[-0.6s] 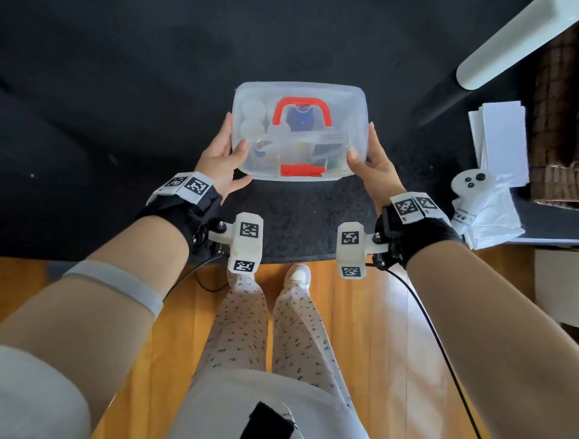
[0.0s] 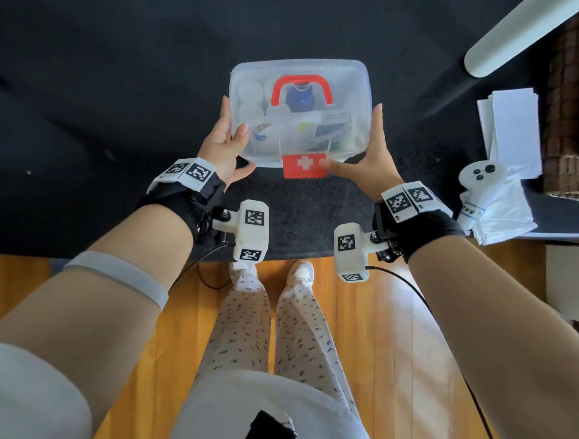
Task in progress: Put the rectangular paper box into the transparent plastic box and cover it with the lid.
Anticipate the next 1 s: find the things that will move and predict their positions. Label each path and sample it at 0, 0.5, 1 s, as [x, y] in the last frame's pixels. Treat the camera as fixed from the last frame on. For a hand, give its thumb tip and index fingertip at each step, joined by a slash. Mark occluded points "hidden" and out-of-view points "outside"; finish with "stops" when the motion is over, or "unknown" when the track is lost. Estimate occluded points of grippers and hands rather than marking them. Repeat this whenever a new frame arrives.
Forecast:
right hand: [322, 158]/[382, 110] [309, 165]/[371, 111] [312, 159]/[373, 108]

